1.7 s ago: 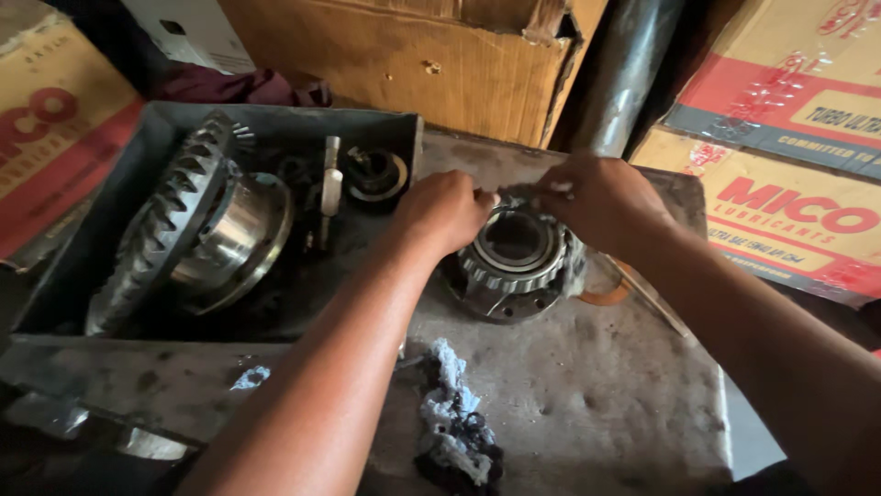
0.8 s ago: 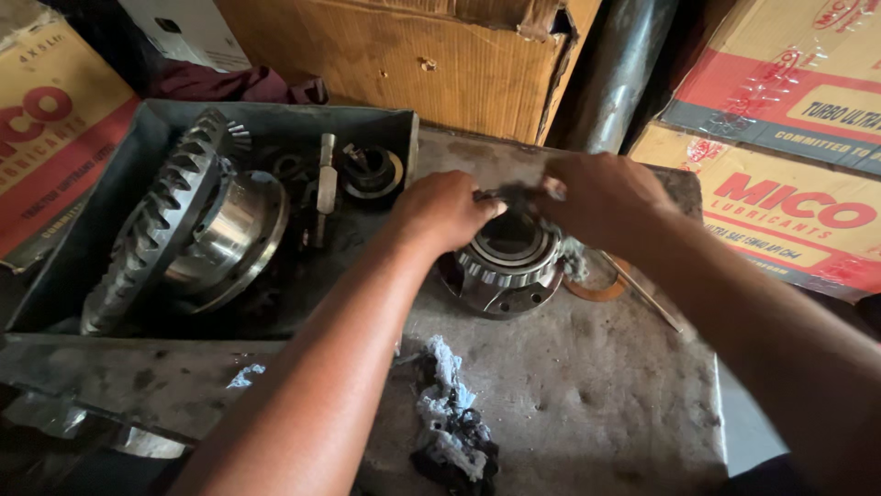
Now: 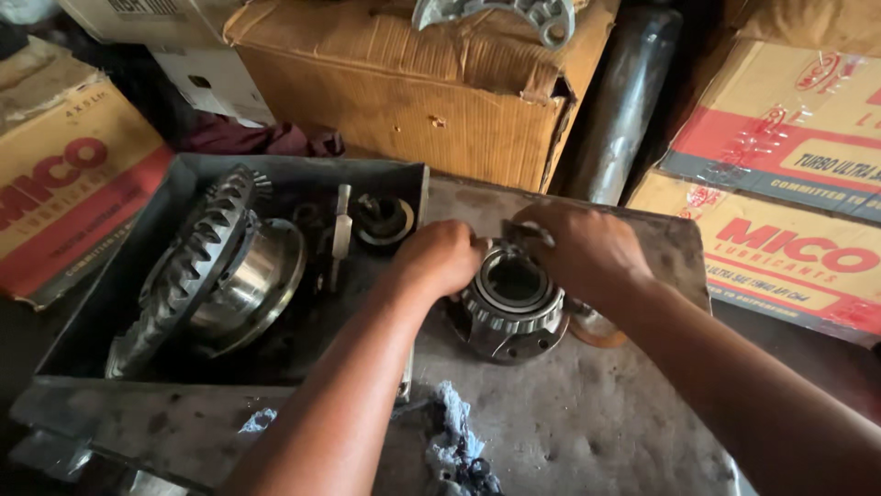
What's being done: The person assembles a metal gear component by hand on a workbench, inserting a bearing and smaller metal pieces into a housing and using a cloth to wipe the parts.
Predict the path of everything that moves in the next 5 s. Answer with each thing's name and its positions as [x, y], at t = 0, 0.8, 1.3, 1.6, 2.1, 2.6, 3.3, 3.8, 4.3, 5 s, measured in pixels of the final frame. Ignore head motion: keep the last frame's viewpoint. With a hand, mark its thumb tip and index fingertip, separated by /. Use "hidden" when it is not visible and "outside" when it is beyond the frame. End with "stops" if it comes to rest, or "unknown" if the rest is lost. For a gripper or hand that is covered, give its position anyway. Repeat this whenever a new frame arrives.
small dirty gray rag: [523, 237] [516, 238] [504, 236] [497, 240] [569, 235] [481, 238] [498, 242] [503, 246] [525, 233] [552, 253]
left hand: [489, 245]/[469, 255] [488, 241]/[460, 248] [488, 244]/[464, 269] [493, 244]/[474, 267] [504, 249]/[462, 274] [484, 251]/[467, 250] [483, 240]/[463, 257] [492, 240]/[467, 270] [500, 241]/[471, 242] [492, 241]/[468, 250]
right hand: [520, 241]/[528, 224] [524, 247]/[524, 241] [514, 254]/[512, 242] [508, 254]/[508, 244] [562, 209]/[555, 205] [499, 262]/[481, 219] [503, 249]/[495, 231] [507, 237]/[509, 237] [518, 239]/[527, 229] [545, 268]/[545, 253]

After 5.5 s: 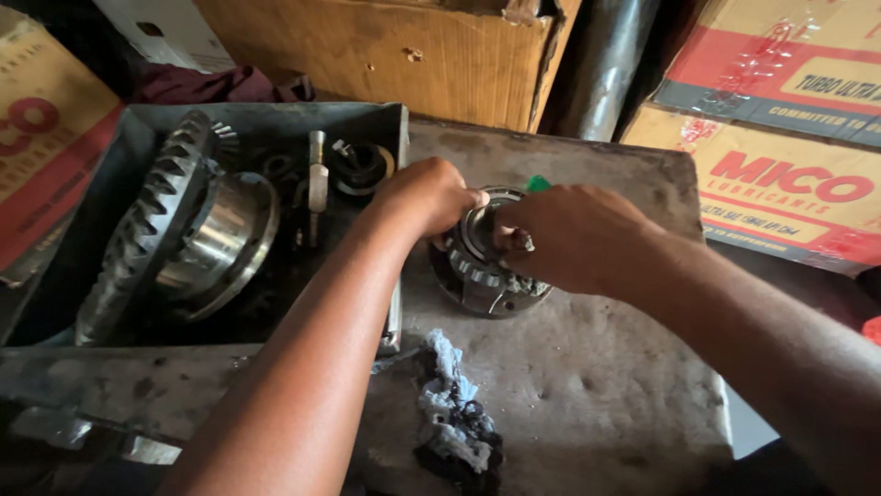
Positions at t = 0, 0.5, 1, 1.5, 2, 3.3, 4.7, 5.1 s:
small dirty gray rag: [520, 254] [488, 250] [477, 239] [475, 224] [477, 223] [561, 251] [611, 142] [583, 133]
left hand: [478, 198]/[453, 216] [470, 194]/[456, 217] [466, 169]/[452, 204] [463, 158]/[461, 192] [465, 162]/[458, 189] [481, 210]/[449, 207] [590, 276]/[585, 259] [591, 292]/[585, 267]
right hand: [503, 261]/[494, 241] [481, 247]/[481, 233] [471, 246]/[472, 234] [475, 233]/[465, 212] [474, 230]/[471, 203] [549, 252]/[548, 232] [620, 125]/[620, 116] [591, 117]/[593, 103]

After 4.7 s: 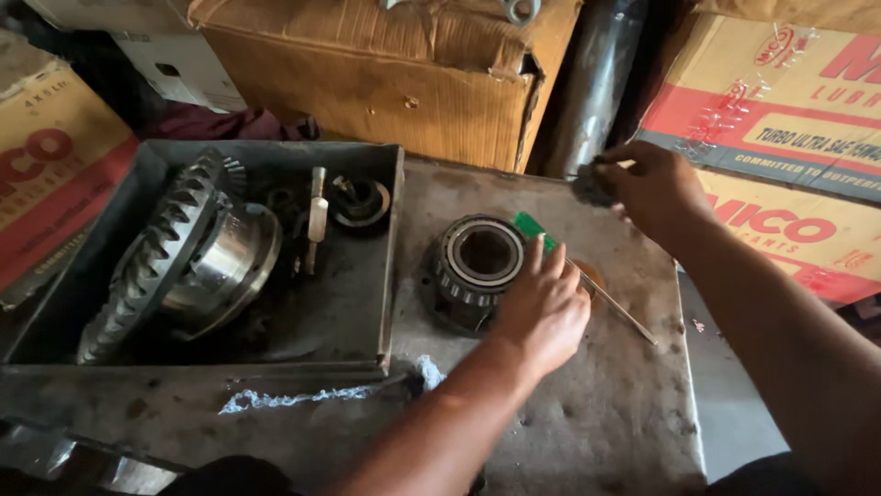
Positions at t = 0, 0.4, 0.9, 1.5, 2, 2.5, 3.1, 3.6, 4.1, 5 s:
small dirty gray rag: [595, 185] [568, 177] [558, 188] [552, 195] [550, 178] [475, 186] [501, 180] [495, 194] [487, 196] [497, 186]
flat copper-colored ring washer: [577, 282] [577, 282] hidden hidden hidden [466, 219] [475, 193] [471, 200] [471, 202] [472, 192]
left hand: [577, 310]/[572, 293] [579, 326]/[574, 301] [570, 342]/[566, 334] [589, 356]/[594, 300] [569, 267]/[580, 251] [442, 149]/[459, 138] [473, 169]/[473, 167] [475, 183]/[469, 182] [470, 183]/[467, 181] [468, 167]/[469, 178]
right hand: [602, 170]/[603, 161] [574, 164]/[577, 151] [566, 177]/[569, 165] [561, 182]/[564, 170] [561, 163]/[561, 151] [483, 181]/[488, 164] [500, 181]/[502, 161] [496, 187]/[494, 170] [495, 191]/[496, 176] [494, 176]/[495, 166]

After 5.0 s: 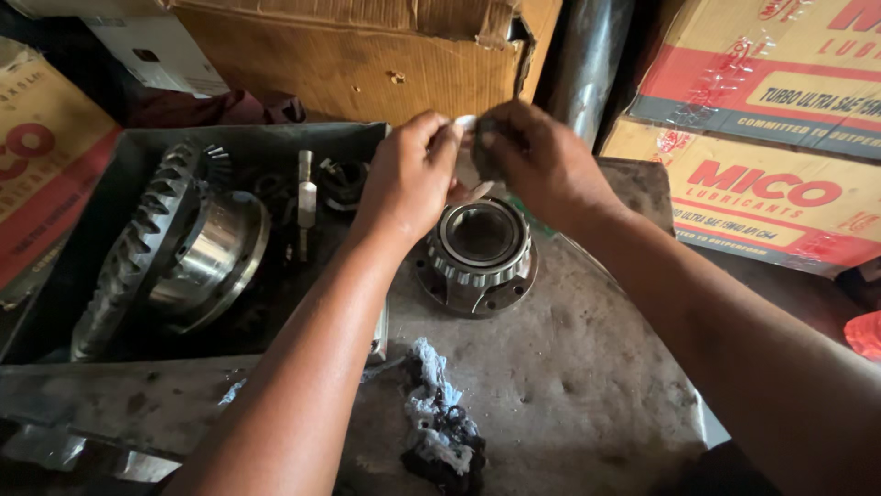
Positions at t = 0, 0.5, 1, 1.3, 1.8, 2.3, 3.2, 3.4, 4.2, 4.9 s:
small dirty gray rag: [490, 152] [499, 153] [488, 147] [485, 149] [483, 147] [502, 122] [482, 147] [467, 163] [471, 161] [512, 183]
flat copper-colored ring washer: [464, 160] [469, 157] [461, 148] [451, 133] [480, 167] [470, 119] [465, 150] [436, 136] [440, 147] [468, 183]
left hand: [459, 132]/[460, 145] [454, 103]/[462, 120] [439, 97]/[453, 117] [490, 126]/[430, 105] [461, 146]/[461, 136] [436, 79]/[454, 106] [441, 101]/[447, 138] [401, 92]/[420, 133] [410, 102]/[425, 143] [470, 135]/[469, 162]
right hand: [486, 141]/[487, 130] [494, 121]/[489, 132] [489, 117]/[478, 130] [502, 111]/[477, 116] [481, 129]/[487, 136] [511, 86]/[484, 105] [495, 117]/[463, 129] [482, 144]/[458, 147] [478, 137]/[457, 151] [499, 169]/[490, 155]

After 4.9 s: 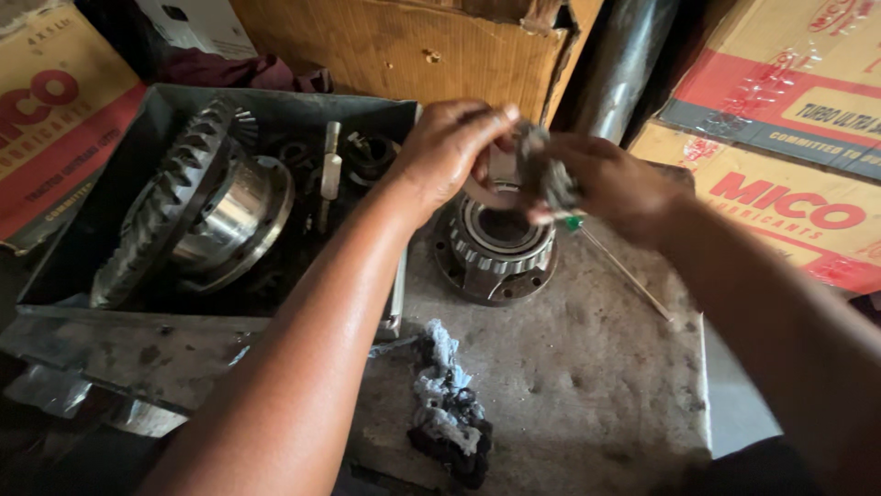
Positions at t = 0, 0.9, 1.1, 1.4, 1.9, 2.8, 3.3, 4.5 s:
small dirty gray rag: [545, 171] [472, 138] [455, 138] hidden hidden [501, 119] [458, 111] [504, 107]
flat copper-colored ring washer: [501, 167] [496, 129] [466, 127] [509, 127] [511, 148] [546, 126] [510, 104] [538, 144]
left hand: [511, 116]/[505, 145] [462, 87]/[483, 113] [442, 81]/[458, 115] [476, 73]/[476, 123] [470, 93]/[493, 81] [511, 89]/[521, 123] [471, 102]/[477, 116] [535, 103]/[521, 139]
right hand: [535, 155]/[523, 141] [558, 95]/[499, 117] [559, 82]/[527, 125] [533, 96]/[517, 145] [536, 92]/[521, 144] [581, 75]/[559, 113] [552, 101]/[519, 142] [567, 86]/[551, 145]

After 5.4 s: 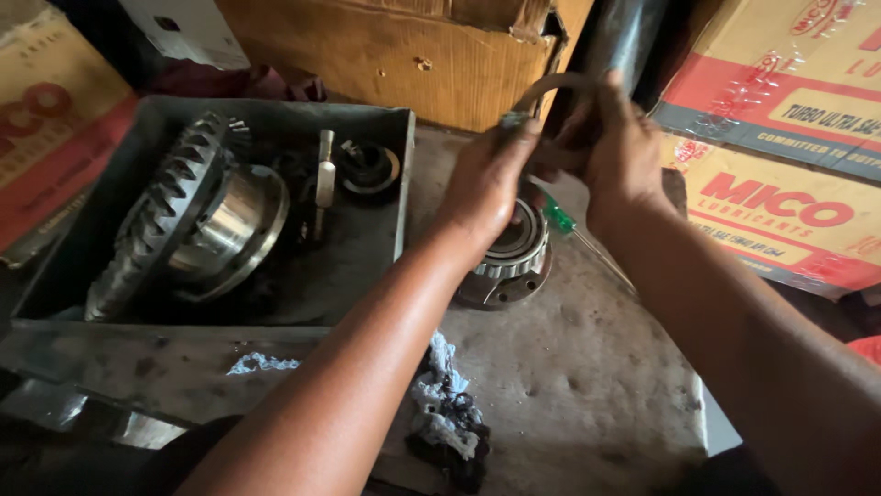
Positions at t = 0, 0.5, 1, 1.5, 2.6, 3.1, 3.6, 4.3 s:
small dirty gray rag: [515, 127] [473, 104] [493, 116] [482, 97] [476, 93] [510, 122] [471, 92] [463, 98]
flat copper-colored ring washer: [562, 121] [512, 149] [543, 119] [517, 142] [511, 138] [554, 109] [513, 137] [510, 113]
left hand: [530, 121]/[544, 139] [501, 100]/[509, 133] [507, 116]/[521, 139] [501, 94]/[503, 134] [485, 92]/[496, 127] [530, 123]/[551, 136] [498, 87]/[492, 134] [488, 84]/[496, 119]
right hand: [606, 72]/[573, 109] [532, 94]/[533, 150] [581, 72]/[554, 127] [540, 87]/[546, 137] [538, 91]/[528, 144] [602, 69]/[572, 115] [545, 87]/[545, 136] [564, 92]/[542, 133]

